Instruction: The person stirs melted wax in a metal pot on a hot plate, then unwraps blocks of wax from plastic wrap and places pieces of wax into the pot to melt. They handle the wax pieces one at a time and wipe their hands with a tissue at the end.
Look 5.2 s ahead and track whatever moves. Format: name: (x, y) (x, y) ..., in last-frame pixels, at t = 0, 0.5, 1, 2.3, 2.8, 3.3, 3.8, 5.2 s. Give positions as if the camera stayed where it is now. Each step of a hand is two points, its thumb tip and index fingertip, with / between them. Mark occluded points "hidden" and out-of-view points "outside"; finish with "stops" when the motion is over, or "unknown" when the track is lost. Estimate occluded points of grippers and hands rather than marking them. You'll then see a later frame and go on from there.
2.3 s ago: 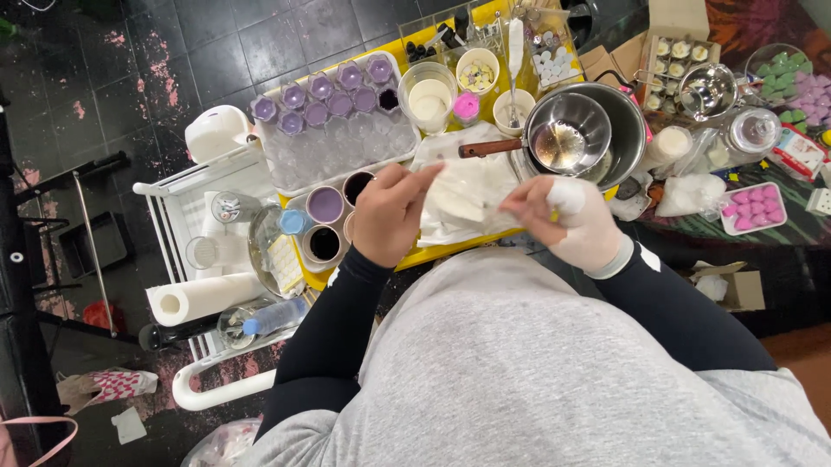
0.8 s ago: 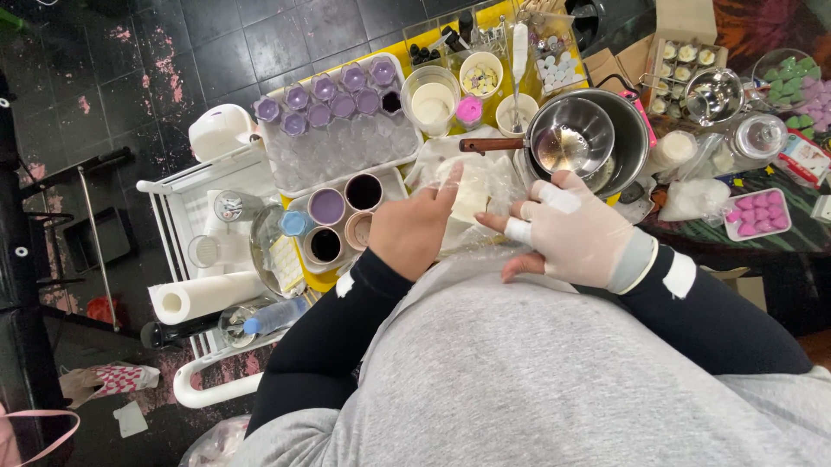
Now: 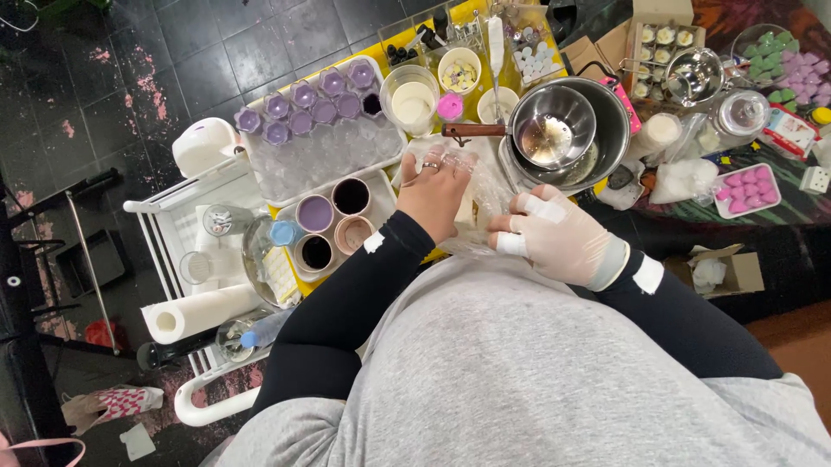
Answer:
clear plastic bag of wax blocks: (461, 195) (454, 192) (445, 194) (462, 199) (472, 195) (480, 197) (477, 195) (484, 203)
left hand: (452, 227)/(470, 152) (456, 222)/(450, 193) (386, 188)/(393, 166) (414, 169)/(437, 148) (482, 224)/(479, 222) (495, 202)/(495, 193) (492, 196)/(491, 195) (464, 223)/(460, 199)
right hand: (514, 250)/(495, 246) (509, 242)/(489, 237) (513, 239)/(489, 227) (517, 258)/(494, 253) (504, 261)/(507, 249) (513, 255)/(516, 244) (532, 254)/(523, 243) (519, 263)/(524, 247)

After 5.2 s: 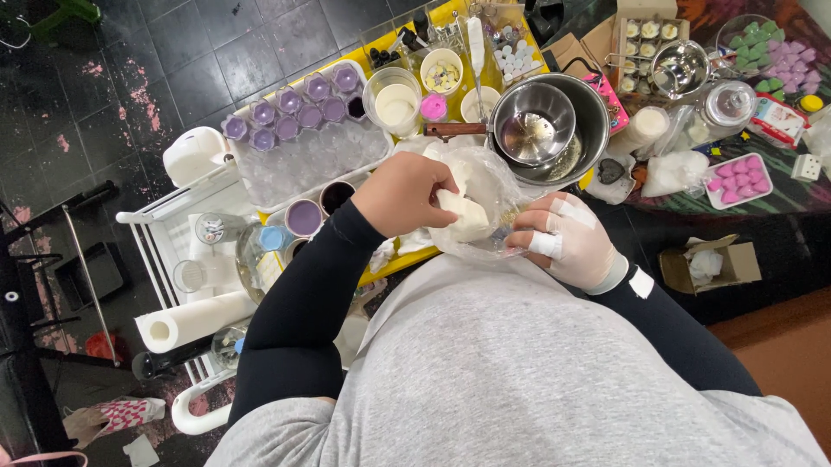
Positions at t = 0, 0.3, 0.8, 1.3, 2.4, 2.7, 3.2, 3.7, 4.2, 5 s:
clear plastic bag of wax blocks: (470, 197) (471, 207) (464, 207) (473, 203) (479, 195) (479, 195) (479, 195) (479, 195) (479, 195) (443, 179)
large pointed white wax chunk: (461, 211) (450, 189) (532, 110) (532, 120) (524, 131) (525, 130) (524, 125) (521, 129) (520, 115) (520, 115)
left hand: (451, 218)/(447, 195) (437, 200)/(433, 172) (524, 106)/(520, 82) (531, 110)/(514, 95) (526, 120)/(517, 95) (524, 119)/(512, 91) (522, 120)/(510, 78) (520, 124)/(503, 83) (497, 187)/(474, 171) (470, 228)/(462, 230)
right hand: (508, 255)/(511, 240) (511, 255)/(507, 242) (509, 265)/(502, 254) (509, 261)/(505, 251) (567, 183)/(566, 177) (573, 180)/(572, 172) (578, 173)/(576, 167) (583, 166)/(581, 165) (527, 234)/(496, 209) (519, 240)/(501, 239)

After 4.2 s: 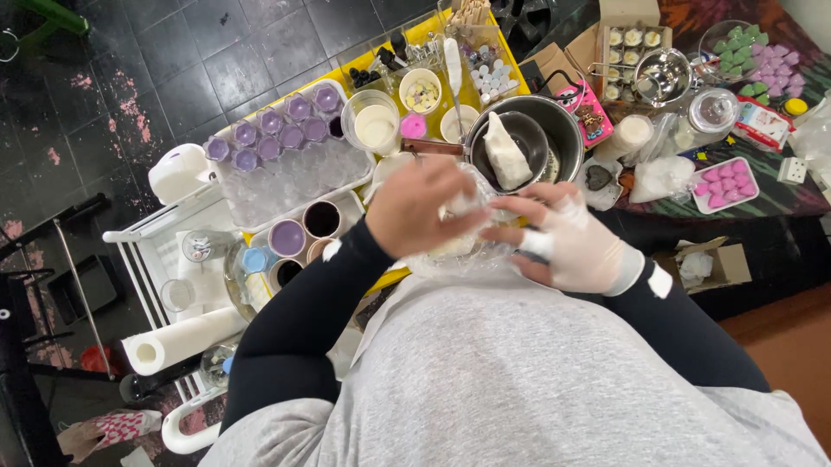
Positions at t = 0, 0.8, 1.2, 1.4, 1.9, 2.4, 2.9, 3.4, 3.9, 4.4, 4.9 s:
clear plastic bag of wax blocks: (448, 231) (434, 205) (432, 201) (432, 203) (428, 201) (427, 202) (430, 205) (429, 205) (429, 204) (460, 238) (462, 240)
left hand: (486, 216)/(463, 200) (463, 246)/(455, 248) (473, 244)/(466, 242) (472, 246)/(466, 250) (460, 229)/(463, 210) (449, 242)/(445, 232) (445, 238)/(437, 231) (448, 229)/(443, 214) (457, 236)/(448, 234) (528, 123)/(522, 118) (526, 145)/(533, 128)
right hand: (517, 260)/(486, 237) (510, 265)/(492, 264) (515, 265)/(494, 261) (513, 269)/(495, 262) (513, 269)/(498, 263) (495, 273)/(485, 268) (502, 273)/(489, 266) (503, 272)/(491, 266) (517, 265)/(503, 258) (512, 276)/(507, 268) (512, 274)/(504, 267)

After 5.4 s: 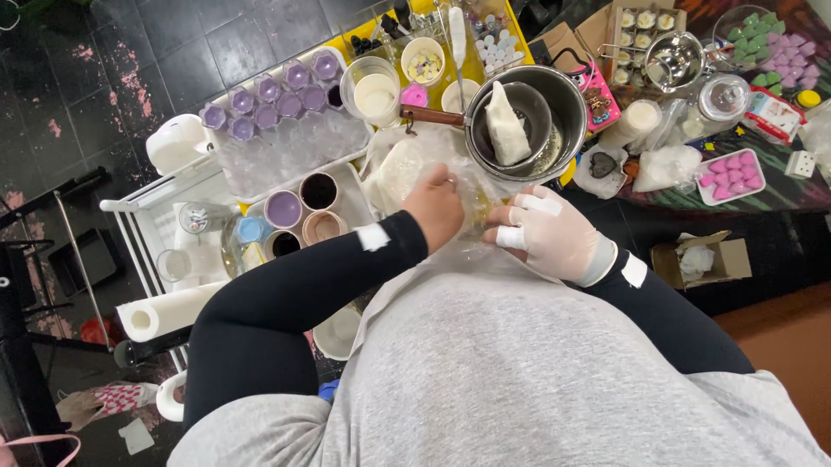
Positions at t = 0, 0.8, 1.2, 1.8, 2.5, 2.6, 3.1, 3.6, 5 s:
clear plastic bag of wax blocks: (426, 185) (423, 184) (422, 183) (422, 181) (425, 179) (426, 172) (444, 215) (432, 191) (413, 198)
left hand: (447, 216)/(439, 215) (449, 186)/(442, 168) (461, 191)/(450, 174) (460, 197)/(450, 181) (452, 222)/(450, 220) (443, 212)/(448, 209) (489, 150)/(494, 132) (443, 231)/(453, 221) (407, 249)/(418, 245)
right hand: (504, 247)/(489, 241) (495, 256)/(481, 248) (495, 257)/(480, 249) (492, 255)/(479, 247) (499, 247)/(490, 239) (503, 247)/(490, 240) (497, 257)/(488, 247) (505, 253)/(488, 247) (467, 284)/(459, 270)

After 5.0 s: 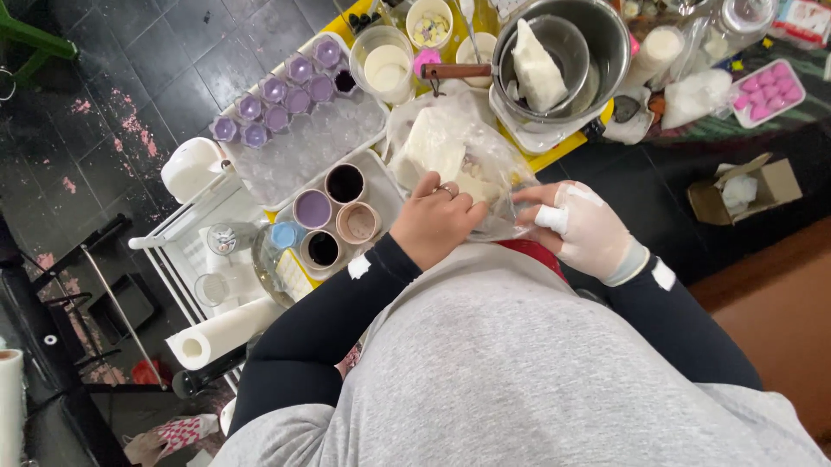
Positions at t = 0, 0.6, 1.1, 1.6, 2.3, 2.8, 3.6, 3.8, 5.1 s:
clear plastic bag of wax blocks: (457, 162) (454, 165) (446, 164) (438, 148) (442, 149) (441, 151) (446, 148) (446, 146) (452, 142)
left hand: (460, 217)/(471, 210) (422, 231)/(404, 223) (429, 226)/(421, 222) (449, 193)/(446, 185) (459, 188)/(441, 169) (449, 184)/(451, 171) (457, 187)/(461, 176) (456, 187)/(459, 176) (453, 171)/(467, 162)
right hand: (531, 238)/(522, 224) (477, 209)/(486, 183) (465, 194)/(459, 164) (473, 186)/(471, 168) (468, 185)/(471, 153) (467, 190)/(466, 179) (470, 188)/(466, 172) (470, 188)/(467, 176) (470, 185)/(467, 169)

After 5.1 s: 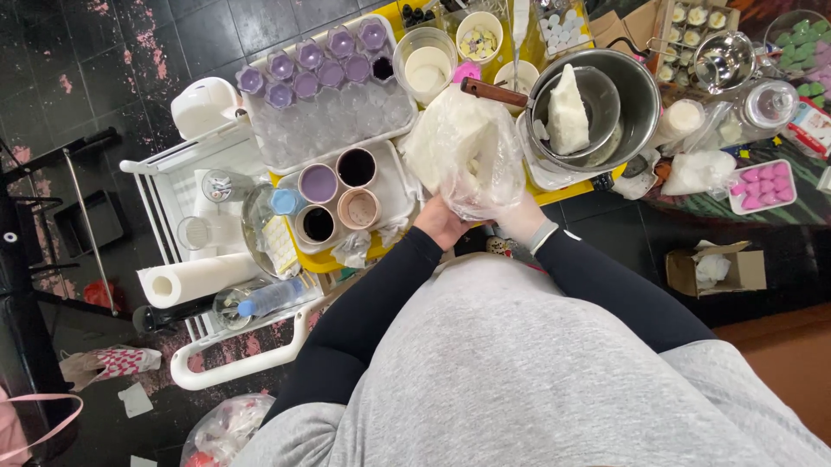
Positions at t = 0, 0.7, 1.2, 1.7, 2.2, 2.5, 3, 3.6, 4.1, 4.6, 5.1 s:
clear plastic bag of wax blocks: (465, 150) (470, 153) (471, 152) (476, 156) (481, 159) (479, 170) (460, 172) (466, 181) (472, 177) (479, 174) (478, 171)
left hand: (457, 179)/(473, 174) (455, 177)/(462, 173) (449, 173)/(467, 172) (443, 214)/(434, 203) (447, 163)/(430, 141) (467, 155)/(430, 121) (430, 181)/(419, 152) (413, 192)/(422, 164) (413, 186)/(432, 168) (485, 231)/(494, 222) (496, 224)/(491, 206)
right hand: (471, 197)/(472, 181) (475, 202)/(472, 176) (467, 201)/(466, 167) (468, 213)/(470, 193) (469, 212)/(472, 175) (459, 206)/(452, 173) (460, 228)/(468, 208) (480, 228)/(480, 207) (474, 223)/(475, 188) (493, 223)/(494, 192) (503, 215)/(501, 204)

